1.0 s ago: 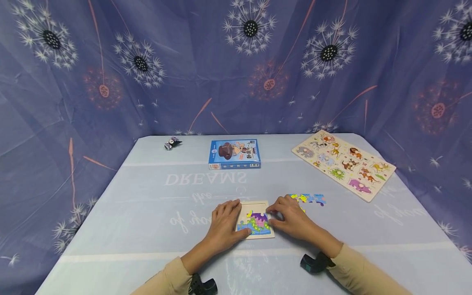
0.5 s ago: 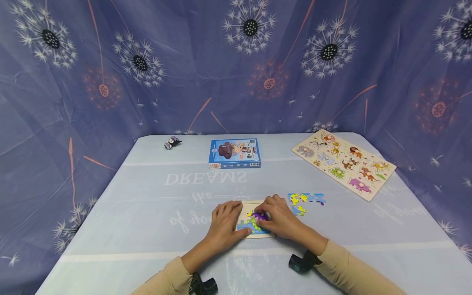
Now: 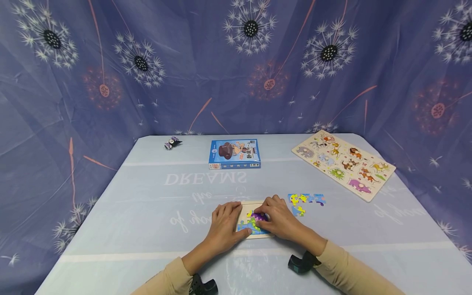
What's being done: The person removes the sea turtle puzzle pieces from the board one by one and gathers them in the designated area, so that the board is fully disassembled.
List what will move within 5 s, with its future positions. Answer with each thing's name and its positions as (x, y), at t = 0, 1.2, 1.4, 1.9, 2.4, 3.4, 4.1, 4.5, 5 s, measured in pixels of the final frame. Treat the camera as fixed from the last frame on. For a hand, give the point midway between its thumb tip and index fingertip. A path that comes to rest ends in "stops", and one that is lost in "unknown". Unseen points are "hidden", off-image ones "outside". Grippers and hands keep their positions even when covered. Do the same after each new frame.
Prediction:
yellow, green and purple center puzzle piece: (252, 219) (252, 217) (252, 217) (252, 217) (251, 218) (279, 208) (306, 210) stops
right hand: (255, 221) (255, 220) (255, 220) (255, 219) (254, 219) (283, 211) (313, 211) stops

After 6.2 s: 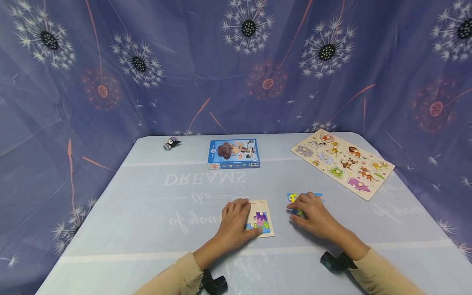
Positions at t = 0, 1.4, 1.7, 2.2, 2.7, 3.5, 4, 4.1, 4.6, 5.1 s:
purple and pink turtle shell puzzle piece: (261, 218) (261, 217) (261, 217) (261, 217) (270, 214) (311, 209) (322, 210) stops
right hand: (291, 216) (265, 221) (264, 220) (265, 219) (274, 216) (316, 211) (329, 212) stops

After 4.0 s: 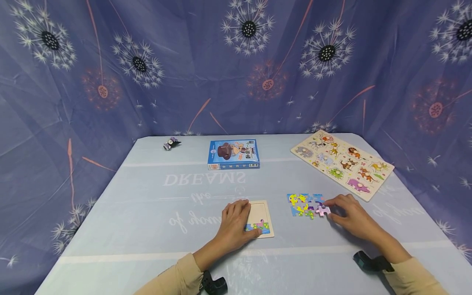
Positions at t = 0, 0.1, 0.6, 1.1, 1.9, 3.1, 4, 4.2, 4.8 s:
right hand: (329, 213) (329, 213) (328, 214) (329, 214) (288, 217) (244, 234) stops

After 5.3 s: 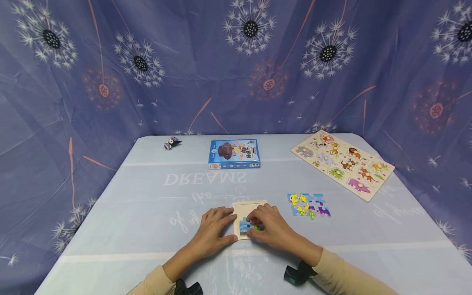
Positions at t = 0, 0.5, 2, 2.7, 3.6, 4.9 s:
blue water corner puzzle piece: (245, 225) (270, 223) (302, 226) stops
right hand: (249, 230) (274, 226) (306, 231) (302, 229) (260, 232) (255, 233)

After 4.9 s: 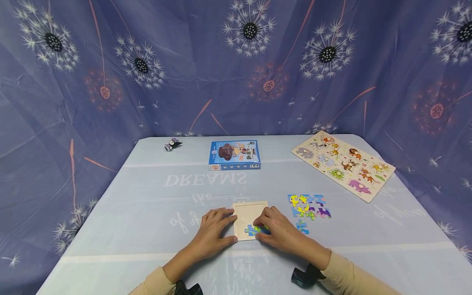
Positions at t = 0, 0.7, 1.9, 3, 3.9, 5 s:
blue, green and pink edge puzzle piece: (254, 230) (253, 230) (254, 229) (300, 221) (315, 227) (315, 228)
right hand: (255, 234) (255, 233) (258, 232) (306, 225) (322, 230) (321, 231)

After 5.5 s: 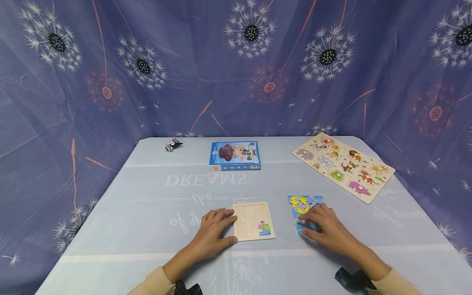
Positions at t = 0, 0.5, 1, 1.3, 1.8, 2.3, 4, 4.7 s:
pink, green and blue corner puzzle piece: (264, 229) (264, 229) (264, 229) (263, 227) (263, 227) (263, 227) (288, 223) (323, 225)
right hand: (303, 229) (277, 229) (266, 230) (265, 228) (266, 229) (266, 230) (293, 228) (332, 230)

